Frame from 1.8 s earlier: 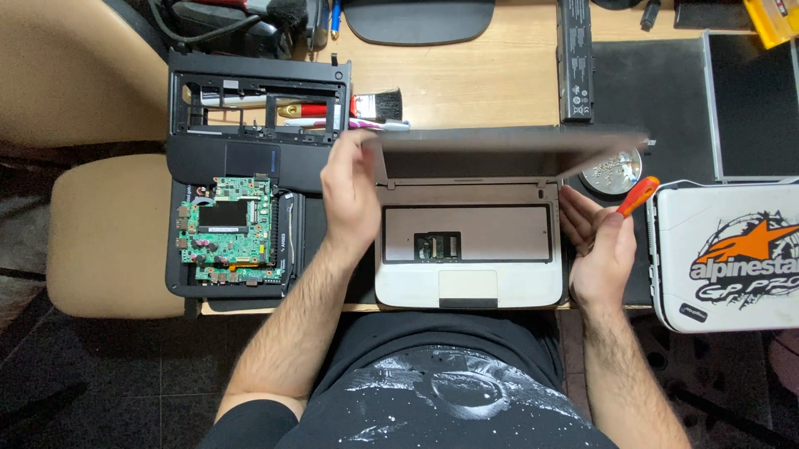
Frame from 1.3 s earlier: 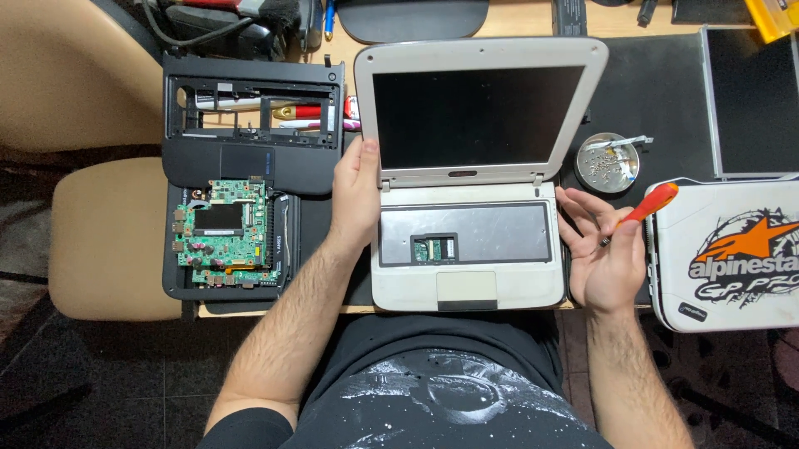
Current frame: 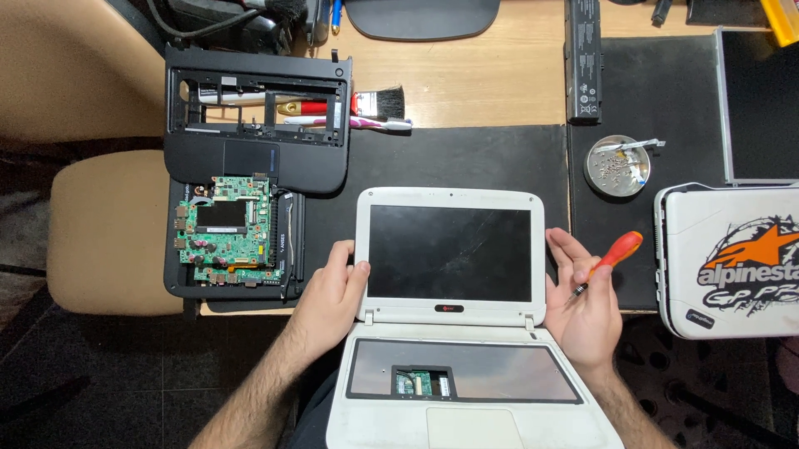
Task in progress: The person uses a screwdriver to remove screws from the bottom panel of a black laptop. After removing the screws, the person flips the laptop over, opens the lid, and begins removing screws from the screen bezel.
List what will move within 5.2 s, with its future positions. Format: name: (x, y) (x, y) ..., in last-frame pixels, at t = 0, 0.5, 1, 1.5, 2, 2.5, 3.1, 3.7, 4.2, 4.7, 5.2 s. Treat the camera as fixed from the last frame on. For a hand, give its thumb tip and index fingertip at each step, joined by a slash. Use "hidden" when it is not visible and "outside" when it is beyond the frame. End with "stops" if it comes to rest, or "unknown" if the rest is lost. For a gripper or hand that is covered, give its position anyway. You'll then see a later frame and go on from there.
red and orange screwdriver: (608, 262) (613, 243) (563, 158) (559, 164) (551, 171) (552, 163) stops
left hand: (360, 265)/(362, 256) (362, 248)/(352, 258) (380, 224)/(382, 197) (393, 227)/(389, 206) (392, 229)/(388, 209) (390, 228)/(388, 212) (391, 228)/(388, 214) stops
right hand: (610, 266)/(581, 286) (613, 248)/(584, 269) (537, 171)/(535, 165) (541, 181)/(564, 142) (556, 158)/(550, 136) (579, 144)/(561, 144) (573, 148)/(574, 138) (581, 143)/(565, 137) (587, 148)/(557, 137) (573, 151)/(568, 142) (580, 148)/(554, 139)

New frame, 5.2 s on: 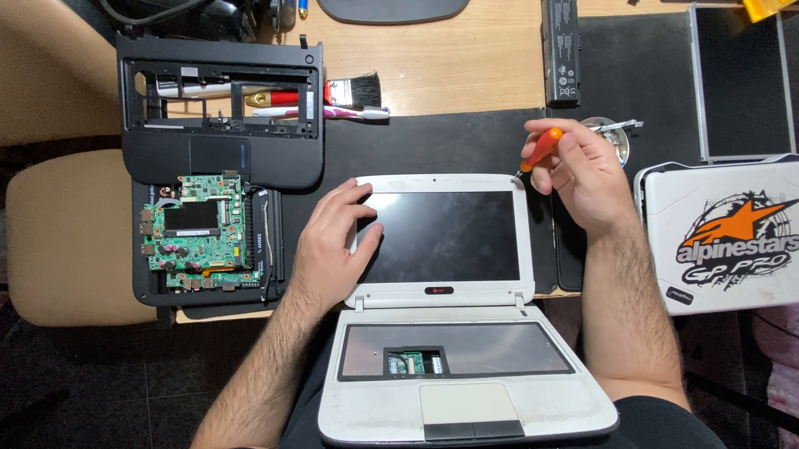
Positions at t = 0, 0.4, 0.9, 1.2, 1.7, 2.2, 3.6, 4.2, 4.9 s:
red and orange screwdriver: (538, 152) (542, 149) (649, 115) (661, 116) (389, 137) (359, 145) (351, 159) stops
left hand: (380, 223)/(375, 215) (380, 224)/(374, 216) (370, 219)/(363, 209) (362, 219)/(355, 210) (353, 218)/(352, 200) (360, 220)/(352, 198) stops
right hand: (564, 134)/(537, 126) (550, 137)/(543, 121) (632, 108)/(636, 108) (654, 103)/(653, 113) (377, 160)/(372, 125) (351, 164)/(343, 124) (352, 140)/(332, 134) (355, 143)/(335, 145) (353, 139)/(330, 142)

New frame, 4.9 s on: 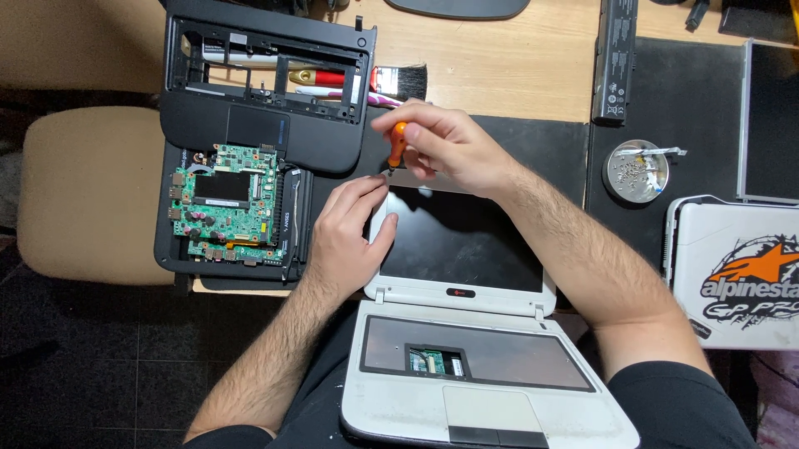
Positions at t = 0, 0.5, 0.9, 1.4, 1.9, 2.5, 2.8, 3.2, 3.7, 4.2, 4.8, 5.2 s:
red and orange screwdriver: (397, 147) (400, 150) (404, 150) (401, 138) (402, 137) (404, 137) (467, 132) (696, 156) (710, 153) (417, 251) (402, 265) (399, 272)
left hand: (393, 212)/(388, 190) (393, 212)/(388, 189) (393, 211)/(388, 189) (393, 212)/(387, 189) (393, 212)/(387, 189) (393, 213)/(388, 189) (390, 214)/(385, 189) (367, 224)/(384, 193) (359, 225)/(382, 197) (366, 221)/(384, 199) stops
right hand: (404, 129)/(379, 129) (403, 134)/(392, 115) (396, 150)/(394, 128) (398, 132)/(382, 116) (401, 130)/(385, 120) (404, 128)/(390, 118) (476, 112)/(466, 117) (685, 147)/(681, 154) (705, 144)/(701, 149) (405, 278)/(400, 251) (393, 288)/(392, 257) (388, 292)/(375, 293)

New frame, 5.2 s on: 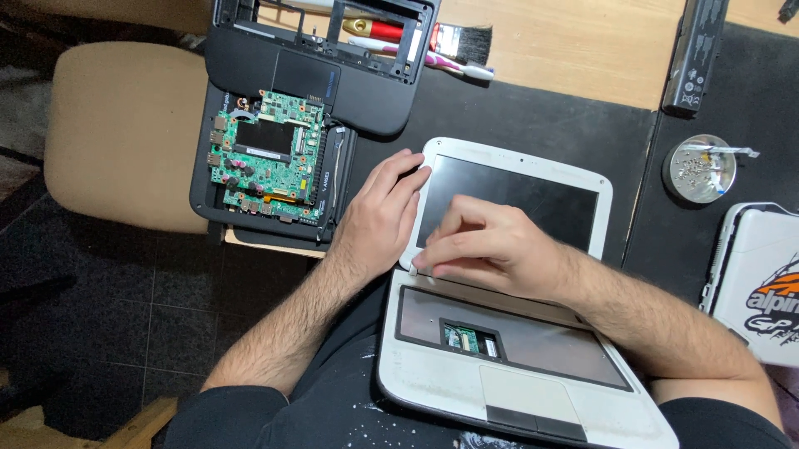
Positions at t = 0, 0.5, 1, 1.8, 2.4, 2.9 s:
right hand: (432, 264)/(419, 264) (443, 270)/(430, 269) (446, 255)/(417, 245) (445, 254)/(417, 249) (447, 248)/(425, 259) (447, 257)/(427, 231)

